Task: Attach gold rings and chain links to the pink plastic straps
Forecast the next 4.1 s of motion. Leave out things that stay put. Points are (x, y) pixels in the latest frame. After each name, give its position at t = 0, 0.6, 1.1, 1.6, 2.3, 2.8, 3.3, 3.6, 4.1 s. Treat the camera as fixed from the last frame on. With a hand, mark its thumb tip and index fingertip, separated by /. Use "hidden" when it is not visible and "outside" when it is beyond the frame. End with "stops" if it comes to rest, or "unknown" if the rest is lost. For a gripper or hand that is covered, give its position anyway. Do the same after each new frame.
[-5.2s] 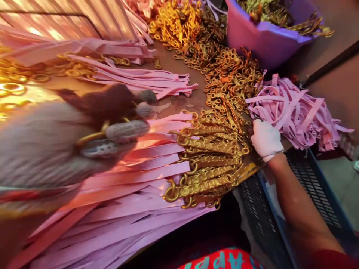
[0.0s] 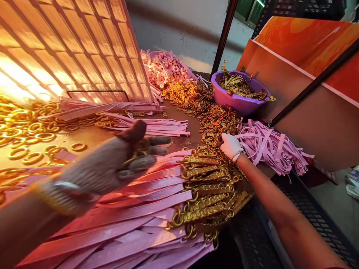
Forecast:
handful of gold rings: (136, 155) (155, 162) (155, 163) (147, 165) (144, 166) (141, 163) (138, 161) (138, 163) hidden
gold chain link piece: hidden (218, 138) (198, 134) (172, 134) (173, 140) (174, 141) (167, 142) (170, 140) (176, 141)
left hand: (149, 125)/(170, 142) (165, 143)/(174, 147) (163, 136)/(178, 151) (164, 142)/(167, 155) (164, 146)/(157, 156) (165, 152)/(153, 162) (150, 139)/(152, 147) (144, 137)/(156, 143) (165, 152)/(158, 158)
right hand: (223, 142)/(223, 141) (217, 139)/(214, 138) (192, 138)/(193, 130) (162, 141)/(164, 127) (157, 145)/(169, 132) (172, 148)/(162, 133) (147, 148)/(158, 134) (154, 144)/(160, 129) (177, 152)/(171, 143)

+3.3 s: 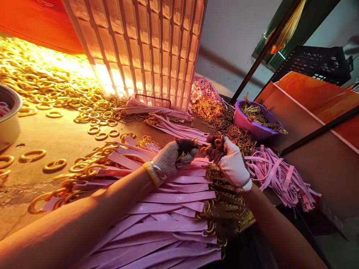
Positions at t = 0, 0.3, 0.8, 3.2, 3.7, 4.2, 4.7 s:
pink plastic strap: hidden hidden hidden (174, 132) (167, 140) (170, 143) (169, 144)
gold chain link piece: (215, 148) (214, 147) (208, 149) (210, 149) (199, 150) (197, 151) (198, 153)
left hand: (195, 143)/(195, 150) (194, 141)/(199, 147) (206, 155)/(199, 158) (198, 146)/(197, 146) (195, 147)/(187, 156) (194, 156)/(189, 164) (196, 157)/(192, 169)
right hand: (205, 149)/(207, 141) (205, 148)/(207, 138) (207, 158)/(204, 149) (213, 157)/(207, 148) (201, 159)/(194, 154) (202, 159)/(196, 155) (197, 163)/(196, 160)

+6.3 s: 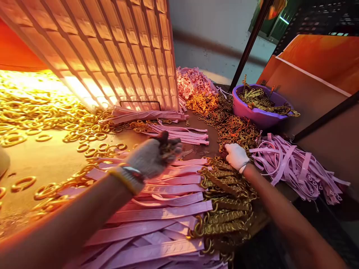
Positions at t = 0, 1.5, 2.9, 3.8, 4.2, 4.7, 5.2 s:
pink plastic strap: hidden hidden hidden (189, 134) (169, 141) (171, 148) (172, 150)
gold chain link piece: (223, 152) (202, 157) (198, 156) (206, 149) (190, 151) (192, 157) (192, 159)
right hand: (227, 152)/(226, 152) (198, 167)/(202, 171) (201, 167)/(200, 167) (207, 158)/(201, 152) (194, 162)/(189, 163) (199, 171)/(191, 167) (196, 171)/(195, 165)

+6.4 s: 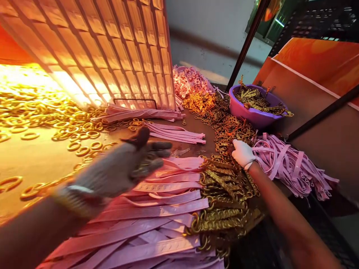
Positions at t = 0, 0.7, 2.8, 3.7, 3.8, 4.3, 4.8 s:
pink plastic strap: hidden hidden (169, 130) (162, 141) (163, 141) (155, 145) hidden
gold chain link piece: (232, 147) (218, 143) (204, 141) (189, 153) (188, 153) (185, 153) hidden
left hand: (153, 130)/(166, 150) (185, 160)/(188, 159) (191, 133)/(187, 142) (182, 159)/(182, 168) (181, 160)/(182, 167) unknown
right hand: (234, 149)/(232, 148) (216, 145)/(210, 140) (204, 152)/(197, 150) (187, 162)/(189, 155) (187, 162)/(190, 157) (188, 163)/(189, 160) (228, 150)/(226, 152)

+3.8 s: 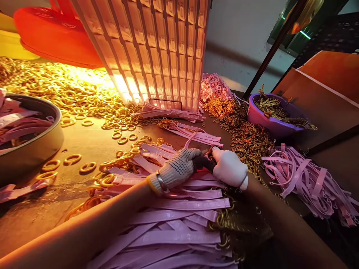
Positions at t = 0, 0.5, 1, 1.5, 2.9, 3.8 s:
handful of gold rings: hidden hidden (177, 152) (206, 163) hidden hidden
pink plastic strap: hidden hidden hidden hidden (199, 135) (206, 135)
gold chain link piece: hidden hidden (249, 156) (239, 161) (244, 137) (227, 145)
right hand: (209, 162)/(211, 158) (211, 163)/(210, 160) (246, 155)/(243, 158) (242, 162)/(237, 160) (241, 140)/(235, 142) (227, 154)/(219, 149)

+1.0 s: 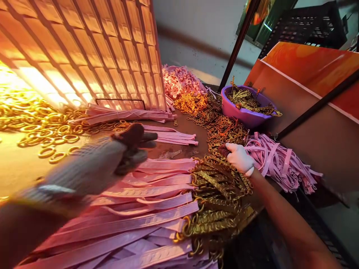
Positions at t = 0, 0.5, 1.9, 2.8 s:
handful of gold rings: (125, 163) (171, 168) hidden hidden
gold chain link piece: (224, 150) (216, 156) (211, 133) (196, 143)
left hand: (149, 127)/(153, 142) (174, 137)/(189, 145) (191, 133)/(190, 137) (185, 137)/(181, 144)
right hand: (220, 150)/(219, 153) (219, 157)/(215, 156) (208, 136)/(204, 139) (197, 153)/(188, 149)

